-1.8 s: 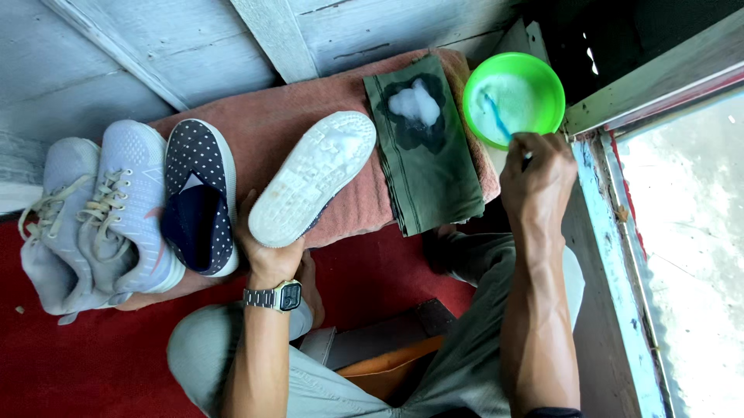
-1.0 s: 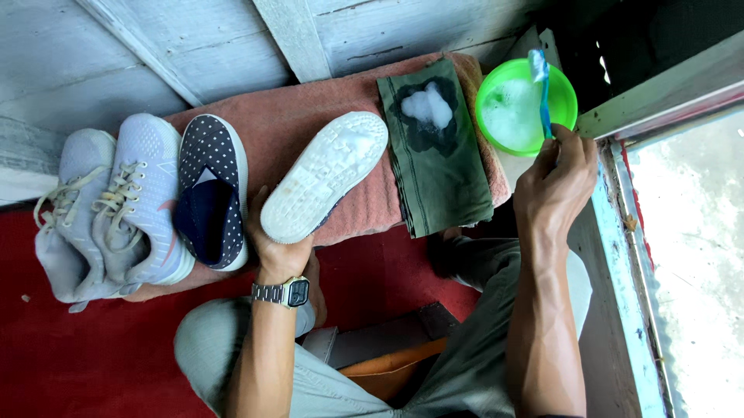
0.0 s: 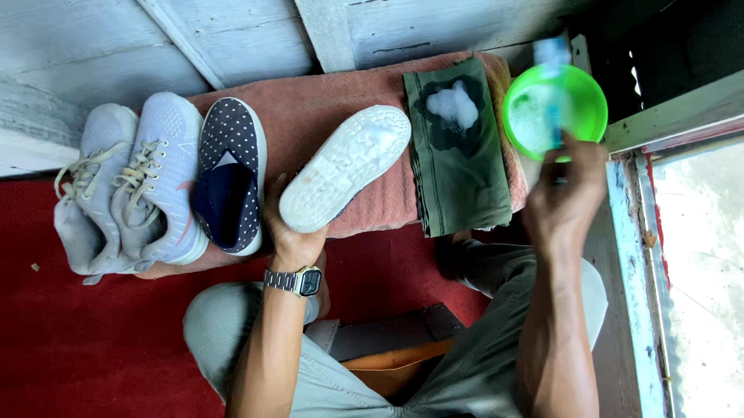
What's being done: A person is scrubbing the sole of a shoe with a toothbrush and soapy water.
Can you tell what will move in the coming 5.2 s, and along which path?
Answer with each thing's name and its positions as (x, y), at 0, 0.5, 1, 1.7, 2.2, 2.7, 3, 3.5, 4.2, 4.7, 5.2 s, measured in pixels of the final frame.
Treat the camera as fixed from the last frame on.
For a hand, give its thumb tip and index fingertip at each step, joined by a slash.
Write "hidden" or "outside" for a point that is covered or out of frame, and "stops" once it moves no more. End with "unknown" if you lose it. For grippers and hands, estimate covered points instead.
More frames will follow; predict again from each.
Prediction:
blue toothbrush: (556, 110) (423, 152) (398, 165) (398, 160) (400, 147) (386, 160) (382, 161) (411, 147) (403, 158) (420, 153) (409, 161)
left hand: (276, 183)/(284, 181) (282, 175)/(292, 174) (319, 193)/(289, 182) (327, 201)/(283, 177) (307, 199)/(278, 181) (330, 204)/(286, 181) (332, 207)/(291, 184) (278, 180)/(287, 184) (332, 202)/(292, 179) (297, 190)/(289, 186) (281, 183)/(288, 187)
right hand: (559, 151)/(562, 130) (448, 178)/(443, 169) (422, 195)/(420, 186) (418, 189)/(416, 180) (420, 170)/(424, 170) (402, 183)/(404, 181) (399, 178)/(398, 180) (424, 168)/(423, 165) (422, 183)/(427, 179) (438, 174)/(439, 175) (435, 181)/(433, 184)

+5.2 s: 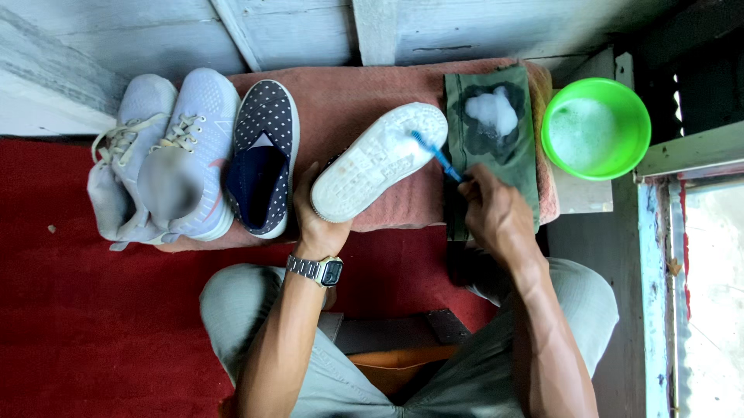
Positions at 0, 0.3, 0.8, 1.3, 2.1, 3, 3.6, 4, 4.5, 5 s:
blue toothbrush: (443, 161) (436, 169) (443, 155) (435, 167) (442, 160) (442, 145) (447, 142) (465, 144) (470, 161) (445, 141)
left hand: (312, 170)/(319, 174) (315, 162)/(322, 167) (315, 160)/(324, 163) (314, 162)/(322, 164) (313, 163)/(321, 165) (314, 164)/(323, 165) (314, 164)/(323, 167) (319, 162)/(328, 162) (330, 164)/(331, 163) (317, 163)/(326, 165)
right hand: (468, 184)/(465, 187) (451, 194)/(457, 197) (462, 180)/(464, 181) (450, 193)/(451, 187) (453, 187)/(458, 182) (454, 174)/(455, 174) (463, 165)/(461, 169) (482, 169)/(476, 173) (486, 187)/(482, 191) (456, 167)/(454, 171)

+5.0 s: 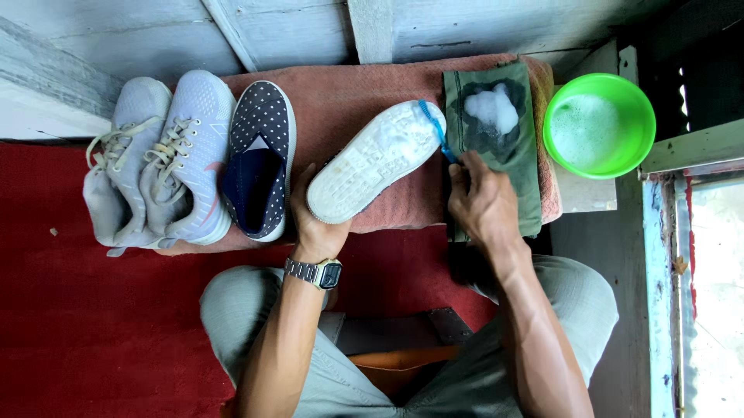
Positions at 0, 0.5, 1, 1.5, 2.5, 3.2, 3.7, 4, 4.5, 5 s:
blue toothbrush: (443, 140) (456, 165) (442, 141) (451, 160) (471, 136) (434, 166) (436, 151) (411, 175) (402, 168) (427, 155)
left hand: (313, 165)/(322, 167) (310, 166)/(316, 170) (314, 164)/(330, 165) (353, 203)/(316, 166) (314, 158)/(327, 158) (327, 171)/(327, 166) (312, 162)/(323, 162) (342, 180)/(326, 165) (313, 160)/(321, 163) (310, 163)/(319, 162)
right hand: (454, 167)/(453, 171) (473, 188)/(472, 191) (452, 169)/(454, 173) (467, 192)/(470, 185) (484, 166)/(488, 161) (444, 200)/(450, 197) (449, 180)/(453, 181) (433, 209)/(433, 202) (418, 200)/(418, 189) (447, 184)/(445, 182)

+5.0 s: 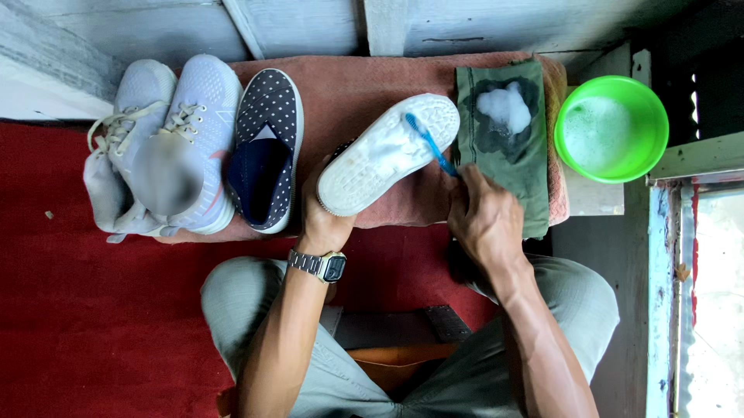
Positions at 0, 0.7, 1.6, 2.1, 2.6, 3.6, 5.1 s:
blue toothbrush: (437, 152) (447, 168) (444, 155) (424, 168) (397, 177) (427, 151) (409, 169)
left hand: (315, 156)/(325, 156) (350, 182)/(329, 159) (355, 189)/(330, 160) (357, 185)/(334, 161) (358, 182)/(335, 159) (359, 192)/(332, 163) (347, 173)/(333, 161)
right hand: (456, 183)/(453, 181) (456, 203)/(460, 205) (460, 188)/(461, 187) (441, 207)/(444, 194) (422, 214)/(416, 207) (444, 184)/(446, 180) (435, 211)/(429, 204)

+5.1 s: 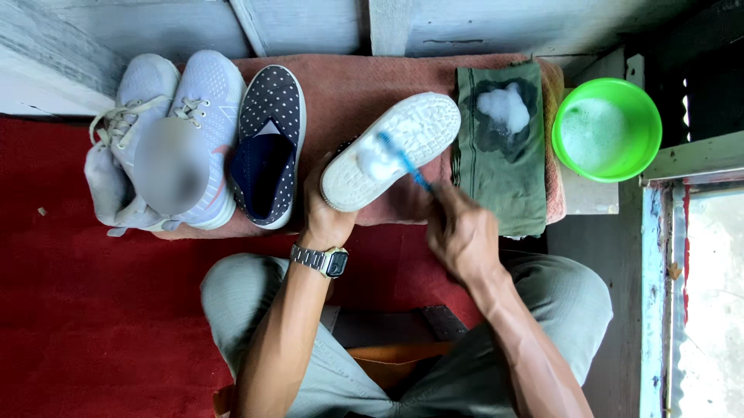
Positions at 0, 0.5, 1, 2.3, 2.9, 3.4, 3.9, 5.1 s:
blue toothbrush: (410, 167) (432, 152) (422, 162) (416, 167) (441, 150) (440, 143) (413, 169) (432, 148)
left hand: (349, 171)/(335, 158) (364, 186)/(336, 158) (364, 178)/(337, 154) (362, 188)/(331, 161) (361, 184)/(332, 157) (357, 177)/(336, 158) (358, 190)/(327, 159) (340, 161)/(336, 159)
right hand: (435, 209)/(429, 202) (447, 184)/(449, 183) (437, 192)/(439, 183) (434, 200)/(436, 194) (450, 182)/(455, 182) (451, 167)/(458, 175) (427, 198)/(434, 197) (443, 175)/(448, 181)

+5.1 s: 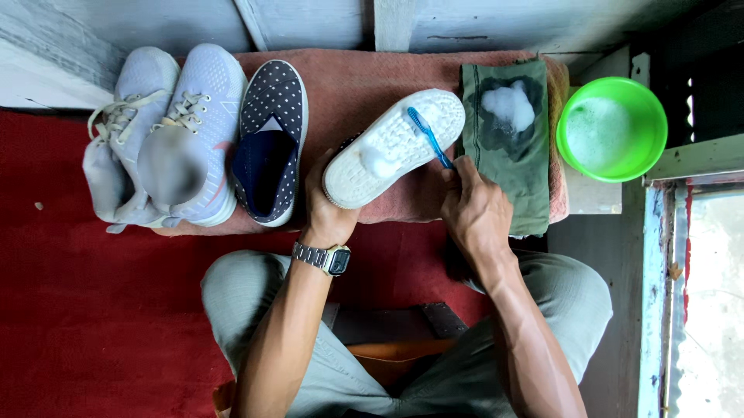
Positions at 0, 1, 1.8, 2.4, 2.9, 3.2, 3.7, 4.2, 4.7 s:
blue toothbrush: (436, 145) (419, 167) (416, 168) (427, 163) (443, 153) (430, 167) (444, 158) (422, 177) (448, 160)
left hand: (343, 158)/(339, 156) (359, 174)/(335, 153) (333, 151)/(335, 150) (365, 185)/(335, 156) (365, 180)/(338, 153) stops
right hand: (447, 173)/(452, 179) (432, 194)/(436, 197) (434, 200)/(438, 199) (442, 200)/(442, 198) (458, 183)/(461, 185) (442, 198)/(445, 198) (459, 189)/(463, 194) (441, 210)/(441, 207) (462, 192)/(466, 193)

